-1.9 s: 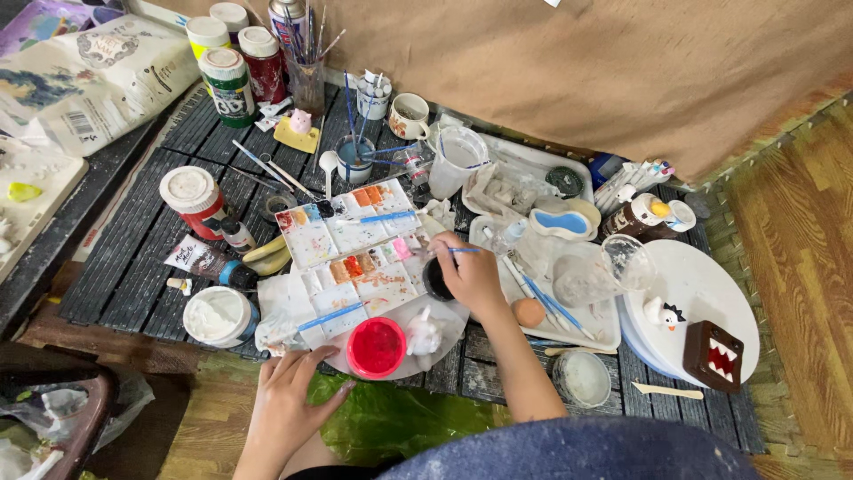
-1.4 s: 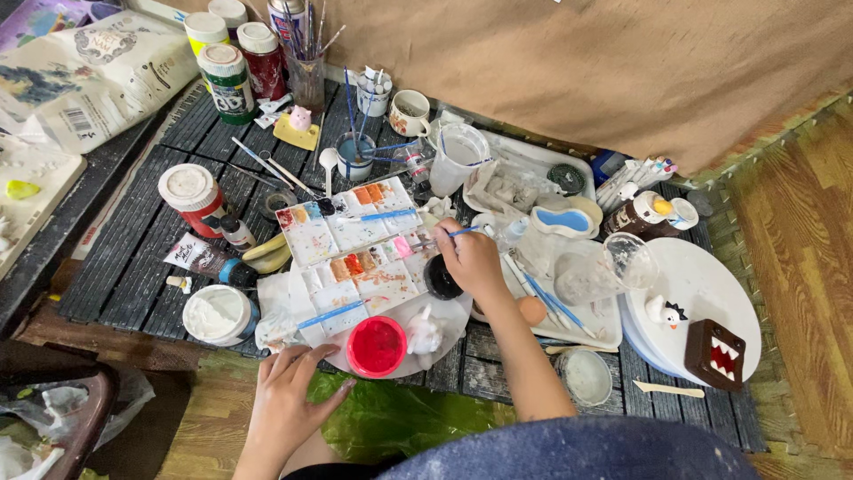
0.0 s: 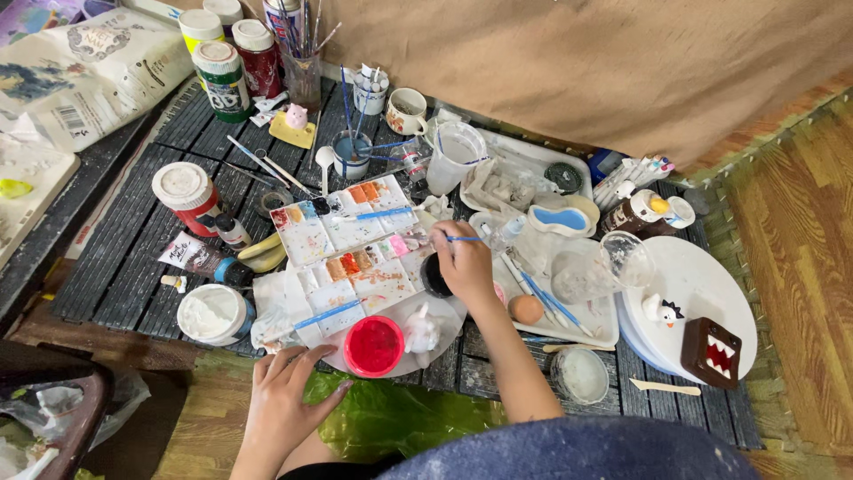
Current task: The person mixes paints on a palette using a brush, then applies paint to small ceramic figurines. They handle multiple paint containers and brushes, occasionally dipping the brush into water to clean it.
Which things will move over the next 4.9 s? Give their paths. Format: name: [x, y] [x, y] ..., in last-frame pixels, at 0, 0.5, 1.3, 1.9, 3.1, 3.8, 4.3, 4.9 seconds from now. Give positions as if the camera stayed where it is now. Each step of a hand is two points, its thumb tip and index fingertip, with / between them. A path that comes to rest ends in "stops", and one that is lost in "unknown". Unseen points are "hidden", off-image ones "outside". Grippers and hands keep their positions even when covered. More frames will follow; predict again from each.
thin blue paintbrush: [450, 239] [444, 248] [449, 267] [407, 294] [362, 343] stops
pink paint jar: [373, 347] [373, 347] [373, 347] [373, 347] [317, 387] [344, 412] [234, 382] [58, 369]
black jar lid: [433, 276] [433, 276] [433, 276] hidden [370, 339] [393, 338] [441, 278] [376, 294]
left hand: [345, 385]/[328, 347] [345, 385]/[328, 349] [340, 383]/[322, 345] [351, 380]/[322, 333] [345, 397]/[311, 338] [334, 403]/[379, 370] [290, 400]/[258, 346] [145, 341]/[54, 341]
right hand: [438, 233]/[435, 231] [429, 243]/[428, 242] [438, 265]/[437, 256] [413, 292]/[405, 285] [367, 379]/[355, 300] [396, 369]/[359, 333] [475, 256]/[428, 242] [398, 267]/[352, 262]

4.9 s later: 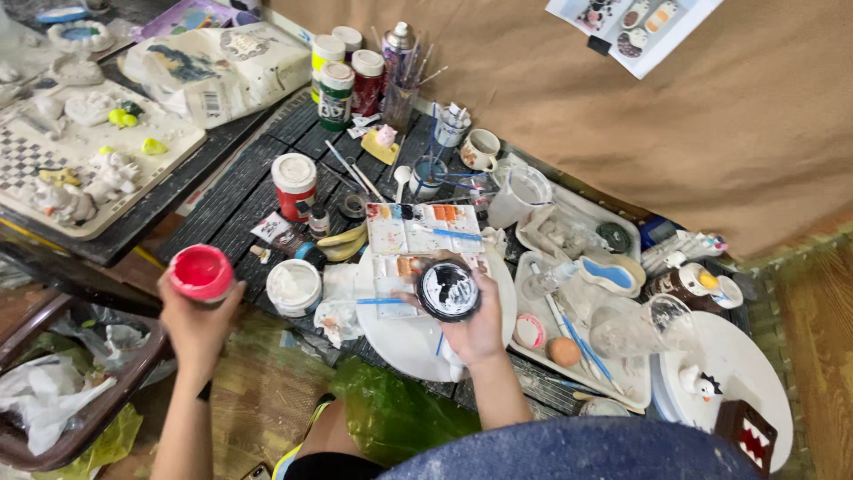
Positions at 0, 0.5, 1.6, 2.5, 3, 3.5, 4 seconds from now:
pink paint jar: [201, 280] [222, 263] [222, 263] [222, 263] [222, 263] [222, 263] [214, 239]
black jar lid: [448, 291] [298, 279] [293, 330] [292, 326] [290, 266] stops
white paint jar with blue label: [295, 288] hidden [279, 362] [287, 355] [291, 289] [295, 276] [295, 276]
red paint jar: [296, 191] [296, 191] [296, 191] [296, 191] [296, 191] [296, 191] [295, 169]
white lid of red paint jar: [293, 171] [293, 171] [293, 171] [293, 171] [293, 171] [293, 171] [294, 150]
left hand: [241, 284]/[179, 264] [273, 323]/[226, 300] [299, 381]/[300, 335] [319, 367]/[286, 307] [319, 299]/[259, 267] [262, 207]/[244, 171] [242, 265]/[217, 235]
right hand: [477, 269]/[438, 257] [273, 291]/[289, 251] [268, 344]/[255, 318] [272, 333]/[290, 304] [372, 297]/[379, 253] [442, 183]/[447, 175] [301, 183]/[300, 131]

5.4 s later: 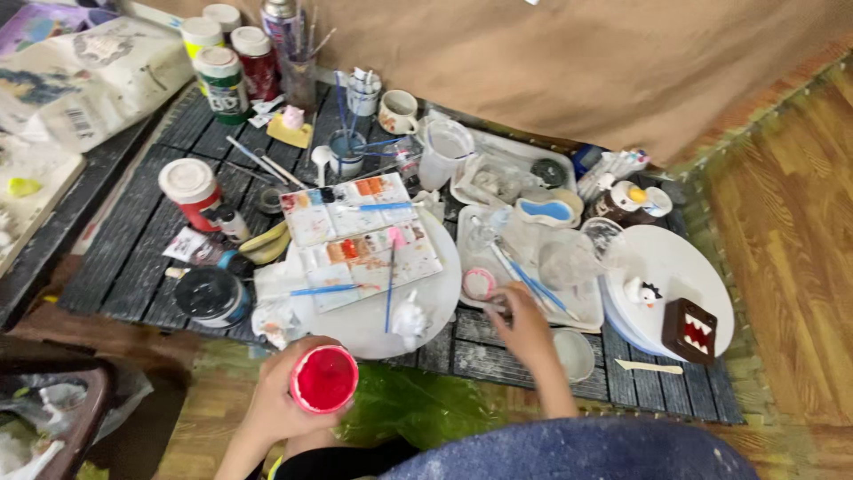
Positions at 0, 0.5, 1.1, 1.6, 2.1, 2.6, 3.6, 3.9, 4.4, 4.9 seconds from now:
pink paint jar: [323, 381] [371, 375] [360, 375] [354, 452] [375, 406] [356, 415] [375, 387] [383, 360] [311, 345] [207, 351]
white lid of pink paint jar: [478, 284] [493, 266] [376, 350] [368, 412] [392, 349] [378, 355] [406, 339] [407, 325] [345, 338] [212, 342]
left hand: [347, 404]/[333, 350] [389, 403]/[376, 343] [382, 398]/[367, 340] [338, 462]/[398, 437] [389, 401]/[400, 370] [368, 401]/[393, 385] [378, 424]/[402, 362] [398, 406]/[387, 335] [302, 388]/[295, 322] [212, 380]/[168, 333]
right hand: [487, 309]/[493, 290] [479, 275]/[507, 244] [368, 372]/[379, 336] [405, 442]/[375, 432] [399, 339]/[377, 351] [388, 355]/[371, 365] [394, 352]/[396, 353] [390, 334]/[388, 329] [326, 343]/[355, 325] [188, 376]/[196, 308]

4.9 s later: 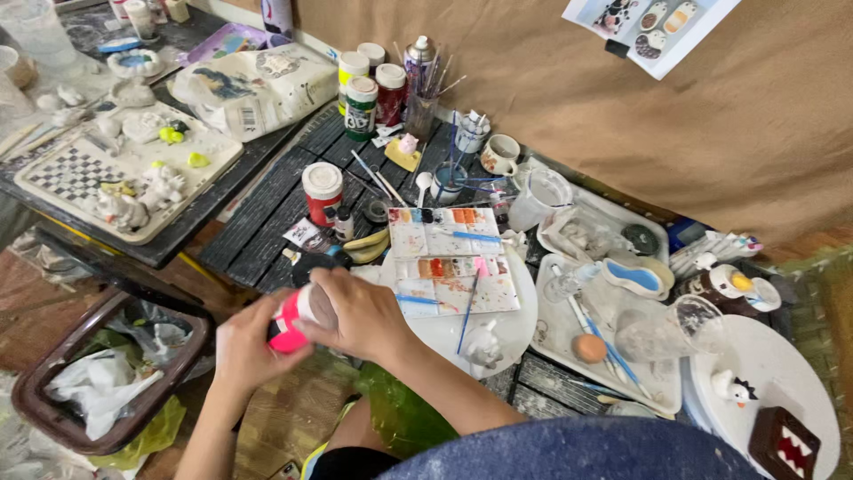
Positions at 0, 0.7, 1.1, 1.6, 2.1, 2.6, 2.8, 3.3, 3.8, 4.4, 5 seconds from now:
pink paint jar: [296, 321] [258, 248] stops
white lid of pink paint jar: [317, 308] [235, 226] stops
brown egg: [588, 348] [588, 348] [580, 343] [588, 349] [591, 363] [592, 366] [589, 367] [587, 368] [590, 367] [586, 363] [578, 360]
left hand: [309, 340]/[290, 290] [226, 292]/[200, 271] [498, 405]/[505, 385] [548, 392]/[565, 353] [572, 403]/[584, 347] [572, 405]/[590, 363] [574, 401]/[595, 368] [578, 397]/[598, 369] [569, 395]/[595, 378] [570, 402]/[599, 378] [580, 398]/[597, 374]
right hand: [299, 328]/[317, 274] [591, 324]/[608, 306] [572, 357]/[592, 324] [595, 359]/[614, 336] [612, 375]/[592, 342] [614, 379]/[594, 345] [611, 380]/[593, 345] [607, 382]/[592, 348] [613, 380]/[592, 348] [607, 377]/[593, 348] [599, 378]/[583, 351]

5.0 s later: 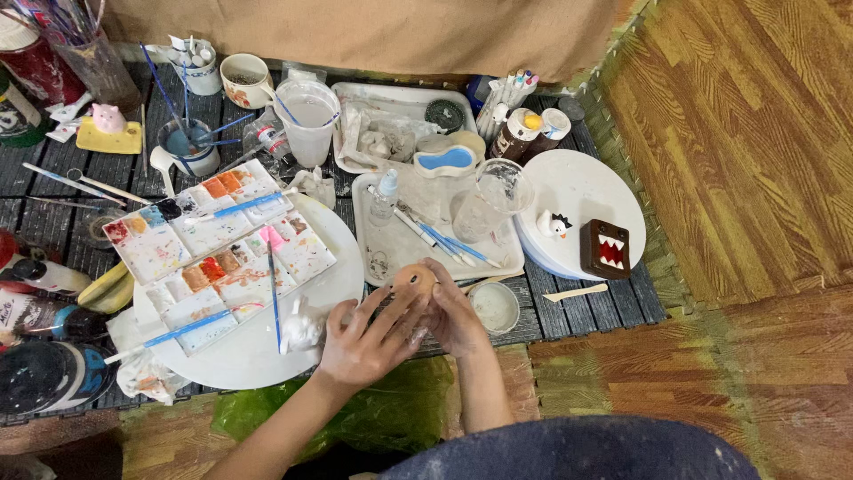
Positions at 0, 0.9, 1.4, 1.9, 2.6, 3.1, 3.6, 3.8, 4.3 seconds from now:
brown egg: [413, 283] [408, 288] [587, 242] [571, 202] stops
left hand: [419, 325]/[420, 297] [407, 332]/[407, 302] [429, 337]/[435, 326] [454, 336]/[464, 312] [435, 363]/[447, 346] [257, 385]/[254, 377] [253, 341]/[248, 335] [226, 344]/[220, 335] outside
right hand: [439, 287]/[425, 263] [429, 296]/[423, 264] [578, 251]/[630, 238] [563, 216]/[592, 183] [598, 215]/[617, 198] [377, 278]/[355, 258] [353, 304]/[347, 288] [356, 307]/[350, 294] [198, 307]/[191, 290]

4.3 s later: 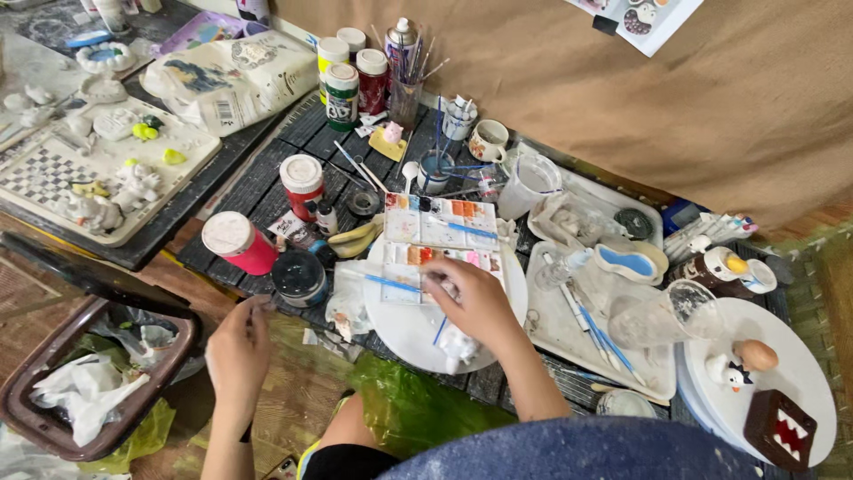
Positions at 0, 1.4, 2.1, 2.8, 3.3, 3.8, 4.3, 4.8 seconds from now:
red paint jar: [304, 189] [340, 180] [407, 280] [396, 330] [421, 334] [380, 349] [359, 338] [361, 338]
white lid of red paint jar: [301, 171] [363, 143] [440, 254] [453, 313] [470, 300] [572, 301] [548, 330] [546, 325]
left hand: [262, 308]/[260, 301] [329, 254]/[264, 212] [419, 320]/[419, 268] [394, 317]/[421, 350] [424, 330]/[434, 347] [384, 370]/[405, 346] [370, 367]/[371, 325] [374, 367]/[372, 320]
right hand: [427, 284]/[426, 269] [345, 154]/[367, 118] [431, 272]/[425, 225] [464, 322]/[464, 332] [489, 340]/[510, 283] [543, 324]/[574, 294] [533, 333]/[562, 338] [451, 299]/[453, 288]

